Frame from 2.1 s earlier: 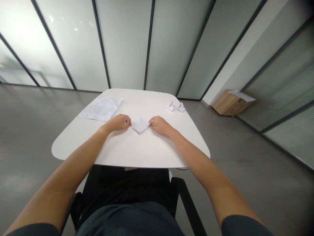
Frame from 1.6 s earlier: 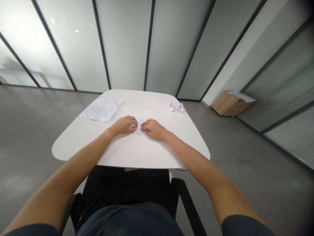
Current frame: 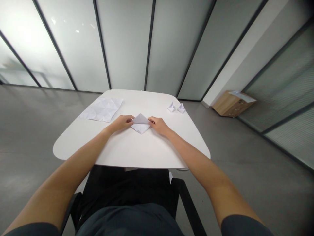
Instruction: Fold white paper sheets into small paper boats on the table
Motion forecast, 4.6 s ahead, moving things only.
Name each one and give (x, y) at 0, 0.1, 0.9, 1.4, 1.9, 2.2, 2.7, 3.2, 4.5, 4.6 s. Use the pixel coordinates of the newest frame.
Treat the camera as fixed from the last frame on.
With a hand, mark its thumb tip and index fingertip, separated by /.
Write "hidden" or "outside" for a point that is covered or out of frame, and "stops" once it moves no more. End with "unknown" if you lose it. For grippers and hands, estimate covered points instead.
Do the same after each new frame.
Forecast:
small folded white paper boat: (141, 123) (141, 124) (140, 124) (140, 123) (141, 128) (140, 128) (140, 129) (140, 128) (137, 130) (137, 130)
left hand: (133, 123)/(135, 122) (132, 124)/(134, 123) (133, 126)/(134, 124) (135, 127)/(136, 122) (128, 125)/(134, 124) (128, 126)/(132, 127) (138, 130)/(134, 128) (137, 129)/(138, 124) stops
right hand: (149, 123)/(146, 122) (150, 124)/(146, 123) (144, 128)/(144, 123) (144, 129)/(144, 121) (152, 126)/(148, 127) (153, 127)/(148, 128) (143, 130)/(144, 127) (142, 130)/(142, 124) (137, 123)/(138, 124) (137, 123)/(138, 123)

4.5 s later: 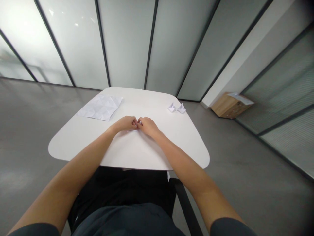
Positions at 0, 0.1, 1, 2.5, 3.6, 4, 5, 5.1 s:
small folded white paper boat: (137, 130) (137, 130) (138, 127) (140, 119) (139, 124) stops
left hand: (137, 127)/(135, 126) (136, 127)/(135, 125) (136, 124)/(137, 123) (135, 118)/(135, 116) (134, 122)/(137, 121) (135, 124)/(136, 124) (134, 128)/(134, 124) (133, 127)/(133, 124)
right hand: (137, 123)/(138, 124) (137, 123)/(138, 123) (138, 119)/(140, 121) (146, 119)/(141, 115) (146, 122)/(139, 121) (143, 123)/(139, 122) (143, 129)/(142, 125) (144, 128)/(144, 125)

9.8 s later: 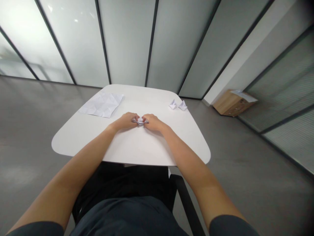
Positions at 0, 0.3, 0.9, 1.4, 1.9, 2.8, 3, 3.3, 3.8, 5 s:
left hand: (137, 124)/(138, 121) (140, 124)/(139, 121) (139, 124)/(138, 121) (134, 121)/(133, 121) (135, 119)/(132, 120) (137, 117)/(138, 115) (136, 117)/(137, 116) (136, 117)/(138, 116) (138, 118)/(140, 114) (137, 115)/(136, 118)
right hand: (145, 124)/(143, 123) (145, 124)/(142, 122) (144, 124)/(142, 122) (147, 123)/(147, 123) (147, 121)/(147, 122) (146, 117)/(144, 114) (146, 117)/(143, 114) (145, 118)/(142, 117) (143, 120)/(142, 117) (144, 121)/(139, 117)

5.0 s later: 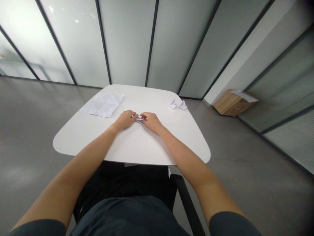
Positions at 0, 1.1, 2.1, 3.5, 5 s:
left hand: (137, 115)/(137, 118) (142, 121)/(137, 118) (142, 117)/(140, 116) (134, 110)/(132, 111) (132, 117)/(133, 112)
right hand: (144, 121)/(140, 117) (143, 120)/(141, 111) (142, 117)/(142, 115) (148, 113)/(150, 112) (150, 116)/(148, 115)

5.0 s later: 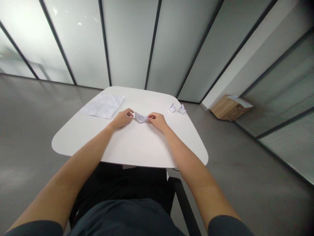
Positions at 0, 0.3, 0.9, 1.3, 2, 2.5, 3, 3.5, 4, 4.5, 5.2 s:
small folded white paper boat: (141, 118) (157, 109) (164, 106) stops
creased white paper sheet: (105, 106) (105, 106) (105, 106) (105, 106) (106, 104) (107, 106) (135, 117) (142, 121) (143, 119) (141, 119) (141, 127)
left hand: (133, 119)/(134, 114) (132, 119)/(135, 117) (133, 120)/(135, 119) (133, 120)/(135, 120) (115, 113)/(111, 107) (120, 110)/(120, 110) (149, 126)/(147, 127) (141, 121)/(143, 121) (130, 117)/(124, 107) (126, 118)/(126, 117) (125, 118)/(129, 119)
right hand: (150, 119)/(148, 118) (163, 111)/(162, 111) (168, 107)/(168, 106) (152, 119)/(153, 114) (149, 122)/(151, 118) (149, 122)/(151, 117) (150, 119)/(151, 117) (155, 120)/(153, 119) (157, 119)/(156, 118) (157, 120)/(156, 118) (158, 120)/(154, 120)

